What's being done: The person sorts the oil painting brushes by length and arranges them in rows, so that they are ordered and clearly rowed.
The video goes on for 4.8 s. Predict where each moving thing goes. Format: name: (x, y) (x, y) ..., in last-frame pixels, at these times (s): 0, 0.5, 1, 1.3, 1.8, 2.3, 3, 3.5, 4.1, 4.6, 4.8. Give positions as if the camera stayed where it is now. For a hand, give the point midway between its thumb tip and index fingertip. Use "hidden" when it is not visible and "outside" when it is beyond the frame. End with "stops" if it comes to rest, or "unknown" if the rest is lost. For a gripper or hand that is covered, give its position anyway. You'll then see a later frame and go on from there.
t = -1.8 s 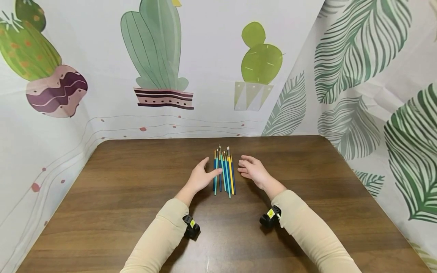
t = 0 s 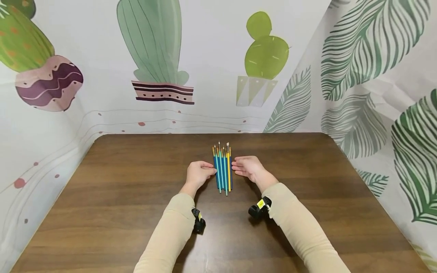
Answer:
dark blue paintbrush: (231, 169) (231, 170) (231, 170) (233, 169) (239, 167) (242, 168) (247, 167) (249, 164) (255, 158) (261, 153) (261, 153)
right hand: (236, 160) (232, 162) (231, 162) (233, 162) (239, 159) (243, 159) (248, 159) (250, 158) (257, 151) (262, 146) (262, 145)

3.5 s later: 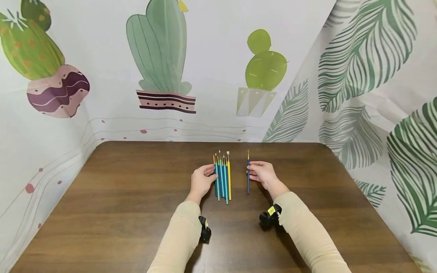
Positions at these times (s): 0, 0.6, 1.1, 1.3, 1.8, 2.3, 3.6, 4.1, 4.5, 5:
dark blue paintbrush: (249, 172) (255, 166) (260, 161) (261, 161) stops
right hand: (249, 165) (256, 159) (261, 154) (262, 153) (262, 153) (263, 152) (265, 152) (259, 152) (252, 155) (244, 158)

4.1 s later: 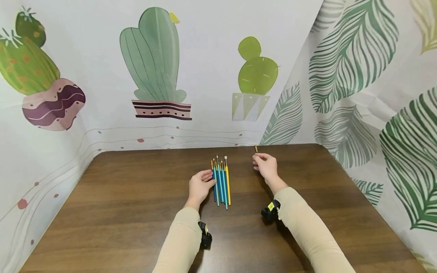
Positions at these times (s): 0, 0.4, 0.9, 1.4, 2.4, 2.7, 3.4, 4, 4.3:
long yellow paintbrush: (227, 180) (227, 180) (227, 180) (228, 181) (228, 181) (228, 181) (230, 180) (237, 180) (241, 182)
right hand: (255, 156) (249, 158) (241, 162) (234, 165) (225, 168) (224, 169) (227, 166) (235, 166) (239, 167)

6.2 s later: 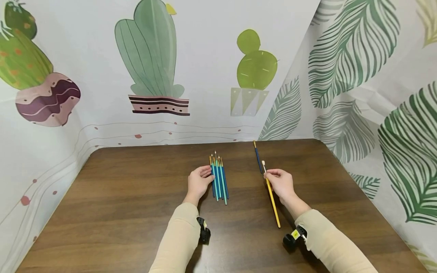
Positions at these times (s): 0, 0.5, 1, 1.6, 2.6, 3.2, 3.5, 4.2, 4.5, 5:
long yellow paintbrush: (271, 194) (270, 198) (271, 199) (275, 203) (275, 205) (277, 199) stops
right hand: (267, 174) (266, 179) (267, 182) (267, 185) (267, 184) (267, 175) (264, 171) (248, 167) (241, 167) (229, 169)

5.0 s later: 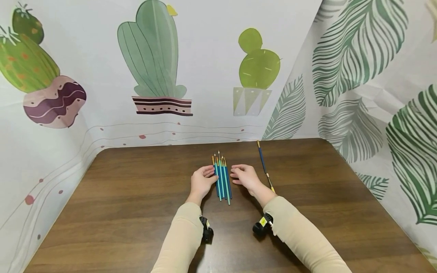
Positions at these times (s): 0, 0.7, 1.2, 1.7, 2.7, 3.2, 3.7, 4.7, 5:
dark blue paintbrush: (229, 178) (227, 179) (228, 179) (227, 178) (235, 175) (241, 173) (245, 171) (256, 166) (258, 166)
right hand: (232, 169) (228, 170) (225, 172) (226, 170) (234, 166) (239, 164) (245, 162) (257, 158) (258, 156)

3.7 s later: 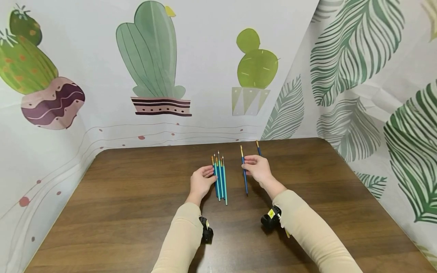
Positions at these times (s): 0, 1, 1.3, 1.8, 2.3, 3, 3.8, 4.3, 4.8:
dark blue paintbrush: (244, 171) (255, 166) (257, 166) (260, 162) (263, 159) stops
right hand: (244, 162) (256, 158) (257, 156) (261, 152) stops

